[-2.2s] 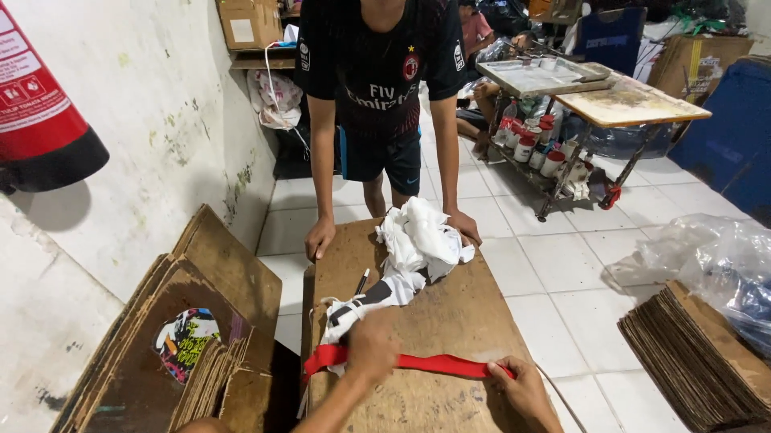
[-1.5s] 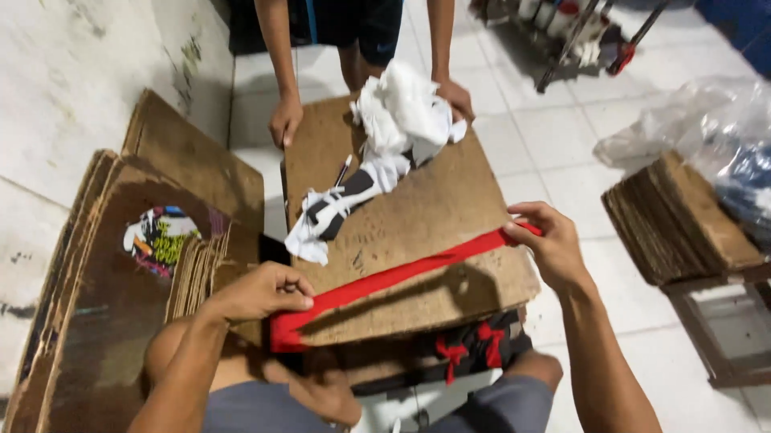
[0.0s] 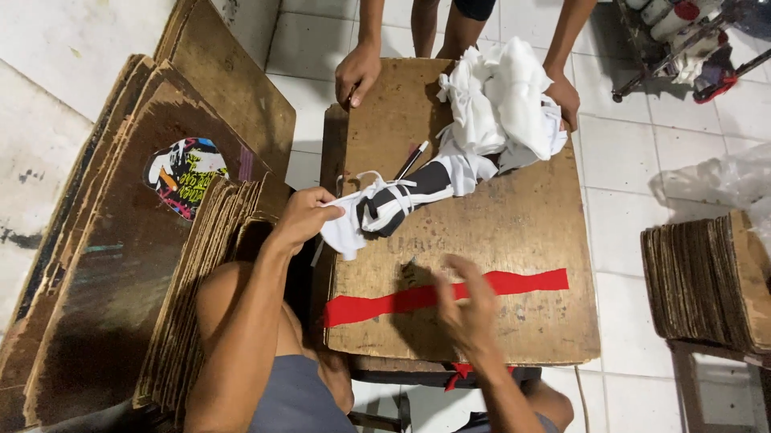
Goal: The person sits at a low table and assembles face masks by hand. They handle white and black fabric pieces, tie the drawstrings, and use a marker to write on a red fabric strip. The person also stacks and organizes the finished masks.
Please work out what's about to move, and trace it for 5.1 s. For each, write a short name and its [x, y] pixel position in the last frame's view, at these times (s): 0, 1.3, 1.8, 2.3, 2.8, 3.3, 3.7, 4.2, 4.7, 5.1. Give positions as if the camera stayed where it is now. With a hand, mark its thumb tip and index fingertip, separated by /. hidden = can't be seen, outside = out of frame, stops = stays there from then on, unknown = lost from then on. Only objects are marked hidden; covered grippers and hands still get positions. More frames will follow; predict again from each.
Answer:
black marker with white ends: [411, 161] hidden hidden hidden hidden [422, 109] [496, 350] [626, 415] [542, 320] [538, 320]
small white marker cap: hidden hidden hidden hidden hidden [401, 132] [453, 334] [446, 342] hidden hidden
white fabric scrap with blue writing: [345, 229] [382, 237] [375, 228] [387, 219] stops
stack of black fabric pieces: [407, 192] [421, 181] stops
left hand: [341, 212]/[340, 208] [352, 229]/[362, 198] [365, 214]/[377, 213] [359, 218]/[352, 198] [349, 198]/[344, 186] [342, 199]/[343, 187] [460, 341]/[465, 335] [450, 352]/[449, 354] [495, 269]/[481, 271] [484, 289]/[496, 279]
right hand: [434, 274]/[445, 260] [410, 238]/[419, 222] [398, 236]/[413, 222] [433, 199]/[441, 184] [427, 128]/[424, 122] [433, 94]/[437, 97] [490, 339]/[479, 342] [594, 390]/[583, 386] [514, 303]/[521, 292] [513, 305]/[518, 296]

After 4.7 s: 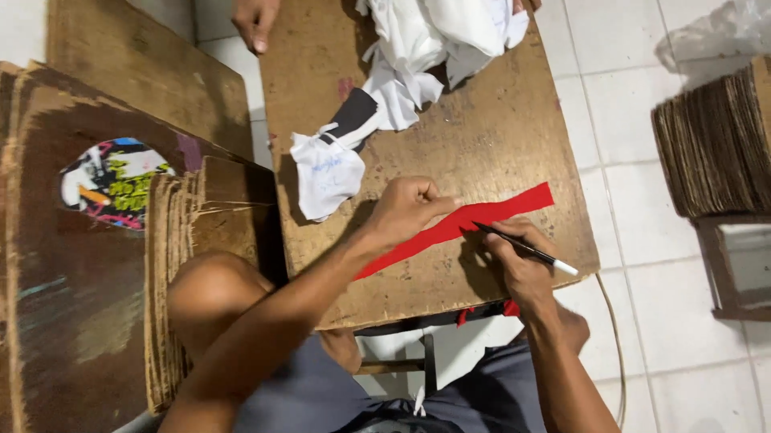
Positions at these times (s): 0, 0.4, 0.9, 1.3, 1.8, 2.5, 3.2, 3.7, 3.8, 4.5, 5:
black marker with white ends: [524, 247] [521, 246] [529, 244] [517, 243] [521, 246] [520, 242] [543, 237] [539, 241] [538, 244] [545, 240] [548, 238]
left hand: [455, 205]/[441, 211] [453, 228]/[467, 212] [461, 223]/[475, 203] [463, 228]/[478, 210] [464, 227]/[479, 208] [465, 229]/[479, 210] [475, 218]/[491, 203] [476, 221]/[494, 209] [475, 222]/[493, 209] [477, 220]/[493, 201] [477, 224]/[492, 209]
right hand: [488, 236]/[494, 222] [489, 238]/[494, 226] [498, 232]/[505, 223] [491, 233]/[496, 225] [495, 234]/[499, 231] [495, 229]/[500, 225] [512, 227]/[517, 221] [510, 229]/[512, 224] [511, 229]/[513, 225] [522, 227]/[525, 222] [524, 224]/[527, 219]

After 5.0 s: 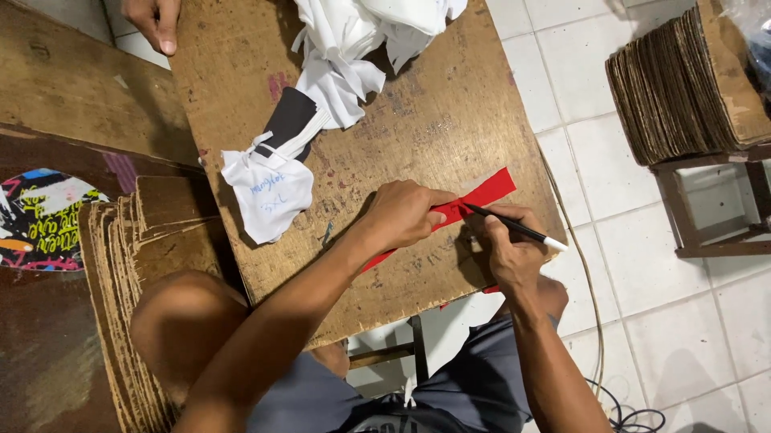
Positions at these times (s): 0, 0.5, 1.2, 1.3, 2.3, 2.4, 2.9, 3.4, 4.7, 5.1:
black marker with white ends: [516, 226] [544, 232] [525, 224] [524, 225] [526, 228] [527, 225] [532, 226] [550, 222] [523, 288] [542, 316]
left hand: [442, 221]/[456, 202] [455, 216]/[474, 198] [453, 219]/[480, 197] [453, 219]/[480, 197] [451, 220]/[477, 198] [451, 220]/[477, 197] [453, 219]/[483, 195] [454, 221]/[483, 193] [448, 294]/[432, 285] [442, 297]/[410, 313]
right hand: [490, 214]/[493, 208] [511, 219]/[519, 210] [493, 212]/[497, 203] [492, 213]/[496, 203] [495, 218]/[495, 213] [496, 213]/[498, 207] [501, 214]/[502, 206] [519, 209]/[522, 200] [517, 275]/[514, 252] [534, 300]/[529, 275]

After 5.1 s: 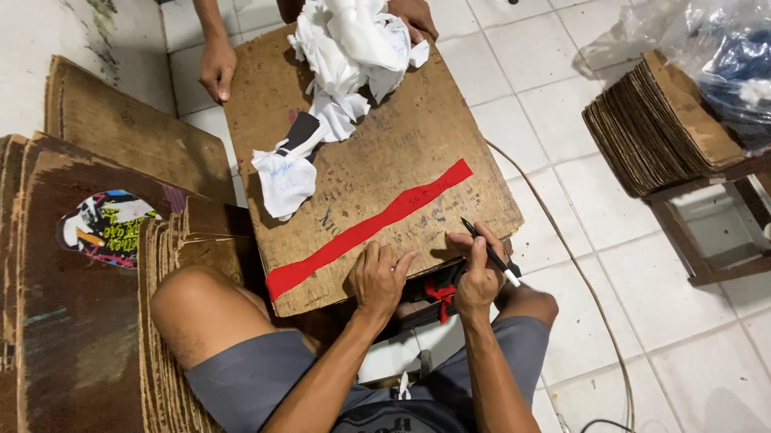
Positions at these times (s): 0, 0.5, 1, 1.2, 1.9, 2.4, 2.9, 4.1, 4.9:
black marker with white ends: [490, 251] [481, 258] [459, 263] [453, 265] [444, 273] [329, 96] [314, 117] stops
small white marker cap: hidden hidden [394, 278] [393, 284] [400, 295] hidden hidden [329, 136] [329, 136]
white fabric scrap with blue writing: [284, 182] [284, 182] [284, 182] [284, 182] [284, 182] [283, 178] [306, 182] [320, 197] [310, 207]
stack of black fabric pieces: [301, 131] [301, 131] [301, 131] [301, 131] [301, 131] [299, 130] [319, 139] [333, 154] [328, 157]
white fabric tie string: [283, 146] [283, 146] [283, 146] [283, 146] [283, 146] [283, 147] [302, 163] [325, 173] [321, 171]
left hand: [418, 256]/[392, 269] [392, 278]/[394, 277] [389, 282]/[375, 237] [389, 288]/[381, 241] [396, 296]/[396, 301] [269, 166]/[254, 156] [305, 192]/[299, 173] [323, 187]/[312, 161] [330, 184]/[312, 163]
right hand: [482, 238]/[478, 222] [470, 249]/[464, 234] [446, 258]/[428, 257] [441, 260]/[426, 262] [415, 273]/[406, 290] [309, 113]/[341, 127] [313, 165]/[308, 160] [343, 180]/[343, 178] [341, 194]/[339, 173]

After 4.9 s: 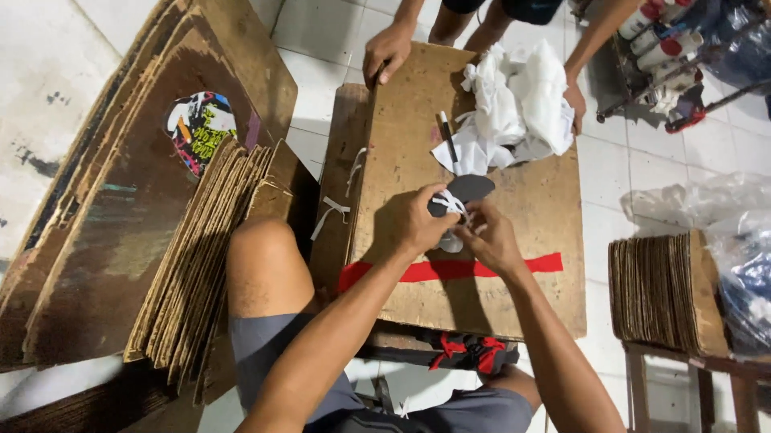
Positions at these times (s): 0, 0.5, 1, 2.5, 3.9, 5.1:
white fabric scrap with blue writing: [451, 239] [478, 252] [480, 214] [611, 374] stops
stack of black fabric pieces: [461, 194] [463, 220] [434, 206] [482, 238] [409, 214] [409, 214]
stack of white fabric pieces: hidden hidden [471, 206] [511, 259] [591, 238] [527, 255]
white fabric tie string: [452, 203] [480, 213] [542, 228] [570, 243] [570, 243] hidden
left hand: [457, 220]/[446, 191] [447, 241]/[464, 203] [421, 231]/[429, 194] [485, 227]/[486, 220] [498, 241]/[474, 203] [556, 244]/[577, 194]
right hand: [456, 232]/[463, 212] [489, 212]/[496, 201] [605, 229]/[605, 220] [516, 244]/[512, 236] [617, 246]/[607, 242] [559, 268]/[540, 242]

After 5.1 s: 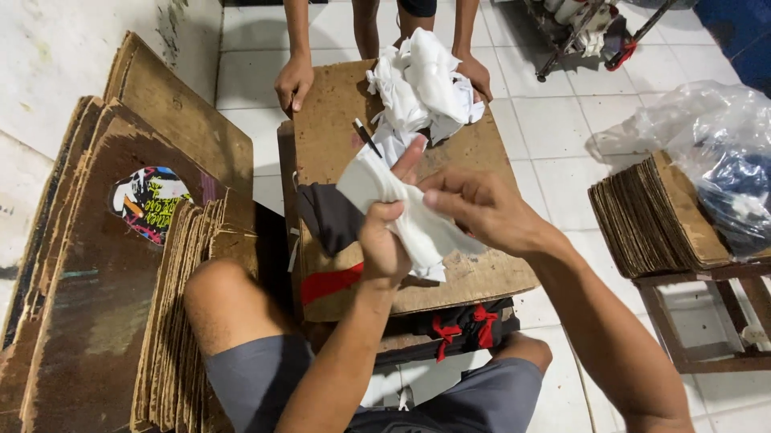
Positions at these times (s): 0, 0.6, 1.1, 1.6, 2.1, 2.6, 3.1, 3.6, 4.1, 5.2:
stack of white fabric pieces: [404, 210] [435, 200] [468, 203] [421, 197] [427, 222] [434, 227] [436, 223] [449, 226] [436, 214] [430, 208]
white fabric tie string: hidden hidden hidden [441, 209] [418, 225] [416, 222] [426, 228] [444, 261] [421, 228] [410, 222]
left hand: [404, 192]/[420, 146] [450, 172]/[441, 205] [450, 180]/[467, 197] [440, 197]/[433, 217] [413, 238]/[402, 241] [412, 230]/[417, 229] [419, 228]/[417, 216] [417, 228]/[422, 229] [420, 232]/[418, 233] [391, 216]/[388, 199]
right hand: [429, 212]/[414, 197] [469, 190]/[462, 166] [495, 205]/[473, 205] [435, 210]/[436, 220] [411, 241]/[409, 244] [410, 246]/[409, 243] [437, 241]/[439, 230] [451, 239]/[448, 241] [413, 248]/[416, 246] [418, 228]/[438, 208]

